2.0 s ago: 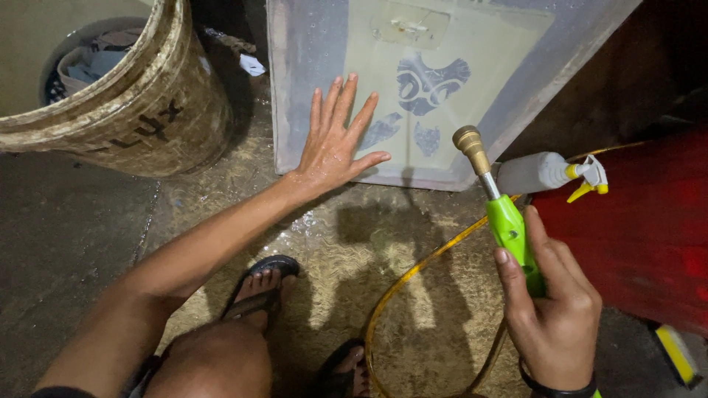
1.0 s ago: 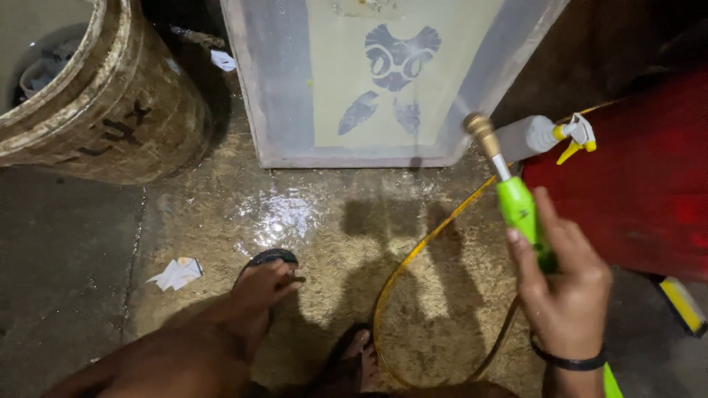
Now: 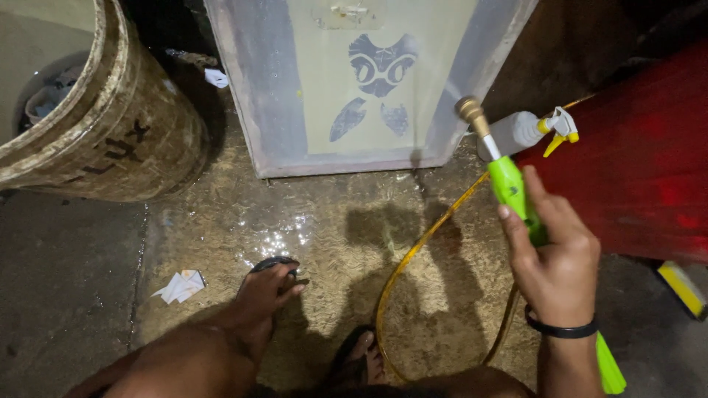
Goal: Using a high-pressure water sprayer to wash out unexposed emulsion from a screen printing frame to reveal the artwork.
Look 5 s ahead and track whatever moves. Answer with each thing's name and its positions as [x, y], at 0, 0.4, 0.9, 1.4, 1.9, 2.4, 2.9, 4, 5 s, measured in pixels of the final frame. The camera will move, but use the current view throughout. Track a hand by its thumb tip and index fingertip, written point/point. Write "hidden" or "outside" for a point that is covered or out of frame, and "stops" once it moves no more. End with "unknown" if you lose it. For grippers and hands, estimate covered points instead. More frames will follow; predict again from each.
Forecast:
green spray wand with brass nozzle and yellow hose: [510, 190] [510, 185] [507, 187] [456, 209] [447, 202] [447, 200] [443, 201] [444, 200] [432, 209]
right hand: [504, 212]/[529, 169] [504, 205]/[531, 165] [501, 208]/[526, 165] [459, 232]/[468, 188] [448, 225]/[457, 182] [446, 224]/[457, 181] [444, 226]/[453, 183] [445, 222]/[456, 180] [431, 230]/[437, 189]

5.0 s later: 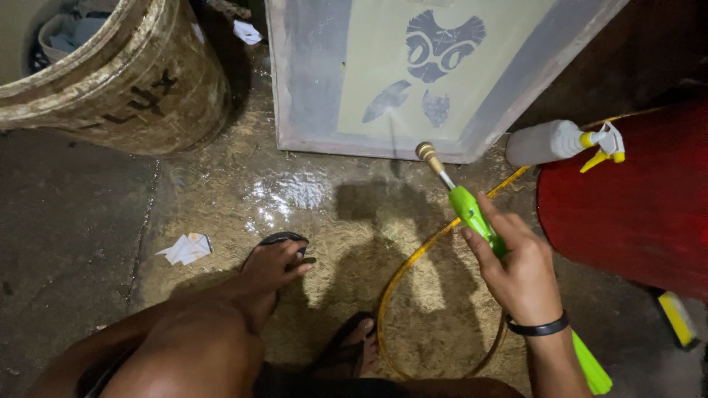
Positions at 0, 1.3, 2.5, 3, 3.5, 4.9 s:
green spray wand with brass nozzle and yellow hose: [471, 213] [474, 212] [455, 210] [453, 210] [455, 211] [406, 233]
left hand: [308, 268]/[308, 244] [309, 268]/[307, 245] [310, 267]/[307, 245] [309, 267]/[308, 244] [310, 267]/[307, 245] [399, 195]/[400, 210]
right hand: [468, 236]/[480, 193] [470, 236]/[485, 191] [455, 234]/[467, 189] [453, 234]/[466, 189] [455, 233]/[466, 189] [402, 254]/[414, 217]

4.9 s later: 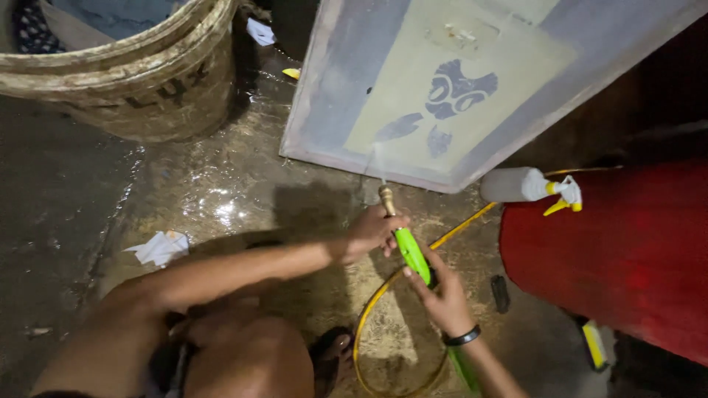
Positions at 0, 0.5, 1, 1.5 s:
green spray wand with brass nozzle and yellow hose: [412, 253] [387, 243] [377, 248] [379, 246]
left hand: [410, 217]/[407, 231] [388, 201]/[383, 200] [310, 283]/[304, 266] [311, 282]/[307, 266]
right hand: [407, 273]/[418, 239] [378, 271]/[394, 237] stops

